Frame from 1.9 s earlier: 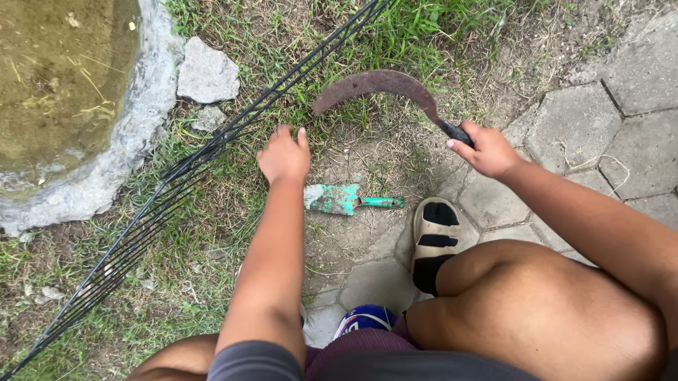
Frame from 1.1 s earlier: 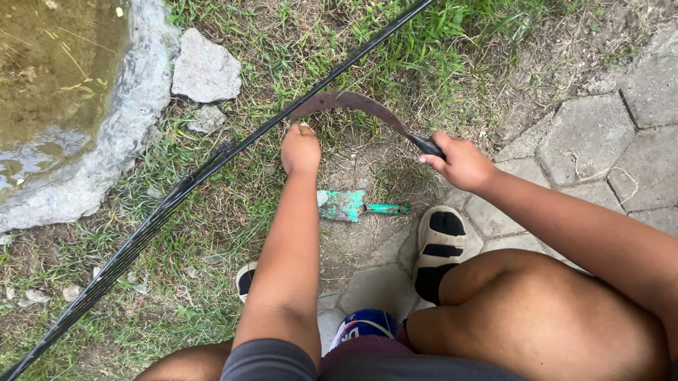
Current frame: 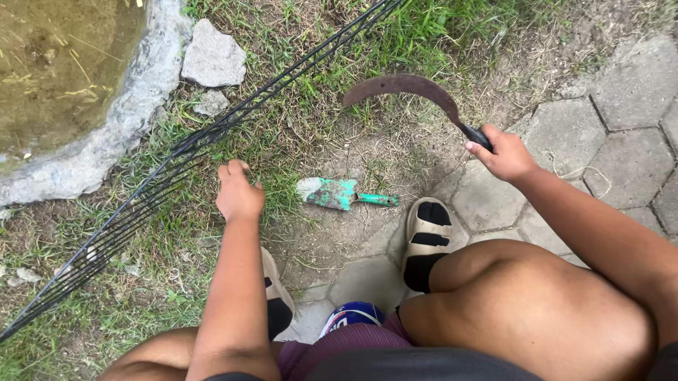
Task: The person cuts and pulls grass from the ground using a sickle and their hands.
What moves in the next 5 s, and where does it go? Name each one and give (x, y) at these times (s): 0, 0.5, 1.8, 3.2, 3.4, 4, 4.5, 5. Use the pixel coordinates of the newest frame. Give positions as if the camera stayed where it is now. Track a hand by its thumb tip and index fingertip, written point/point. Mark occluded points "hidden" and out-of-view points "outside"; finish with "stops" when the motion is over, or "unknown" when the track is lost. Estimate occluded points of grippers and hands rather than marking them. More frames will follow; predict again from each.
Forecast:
rusty sickle with black handle: (430, 91) (434, 89) (383, 97) (459, 76) (459, 76) (447, 91) (431, 110) (467, 130)
left hand: (260, 183)/(245, 171) (315, 112)/(305, 77) (306, 113)/(308, 113) (306, 158)/(295, 144) (343, 160)/(339, 146) (356, 134)/(352, 131) (361, 143)/(359, 145) (356, 146)/(354, 149)
right hand: (467, 146)/(482, 145) (471, 145)/(484, 143) (419, 144)/(436, 140) (492, 145)/(509, 142) (489, 144)/(503, 138) (480, 143)/(492, 139) (466, 151)/(479, 147) (500, 163)/(510, 158)

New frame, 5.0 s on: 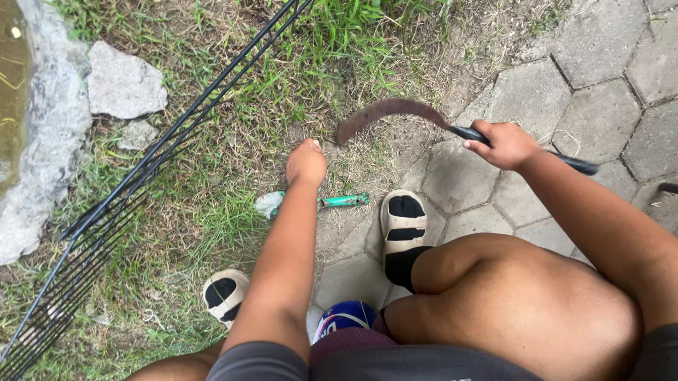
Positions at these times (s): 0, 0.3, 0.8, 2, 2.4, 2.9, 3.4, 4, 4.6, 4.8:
rusty sickle with black handle: (427, 112) (393, 86) (404, 61) (378, 65) (353, 67) (363, 66) (391, 87) (405, 66) (390, 74) (385, 79)
left hand: (313, 147)/(312, 148) (268, 167)/(267, 166) (245, 208)/(248, 197) (270, 110)/(265, 104) (273, 118)/(273, 117) (276, 130)/(278, 129) (243, 154)/(242, 155) (292, 137)/(292, 137) (308, 119)/(317, 123) (306, 123)/(316, 125)
right hand: (464, 143)/(475, 136) (441, 133)/(451, 125) (450, 126)/(466, 120) (419, 125)/(433, 124) (398, 121)/(411, 116) (404, 124)/(415, 121) (431, 135)/(441, 132) (443, 129)/(450, 125) (432, 129)/(440, 126) (427, 131)/(437, 128)

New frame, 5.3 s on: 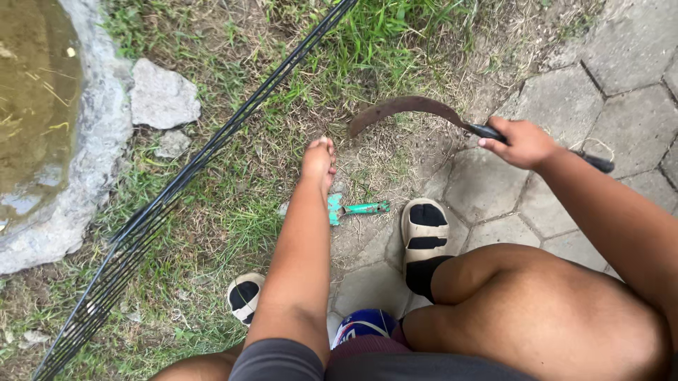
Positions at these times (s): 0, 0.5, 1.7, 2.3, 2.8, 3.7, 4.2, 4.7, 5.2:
rusty sickle with black handle: (441, 110) (411, 126) (465, 136) (514, 33) (498, 2) (446, 60) (415, 72) (433, 96) (467, 56)
tuft of green grass: hidden hidden hidden hidden (356, 52) (361, 38) (347, 64) (339, 94) (332, 135)
left hand: (325, 140)/(331, 145) (273, 198)/(277, 194) (307, 250)/(280, 214) (323, 224)/(317, 196) (319, 138)/(316, 117) (342, 80)/(340, 82) (336, 96)/(337, 88) (333, 98)/(336, 94) (332, 147)/(328, 133)
right hand: (479, 145)/(489, 137) (460, 163)/(471, 145) (529, 207)/(550, 165) (546, 147)/(568, 117) (530, 90)/(551, 87) (465, 123)/(473, 136) (441, 125)/(450, 124) (466, 140)/(473, 133) (488, 124)/(501, 132)

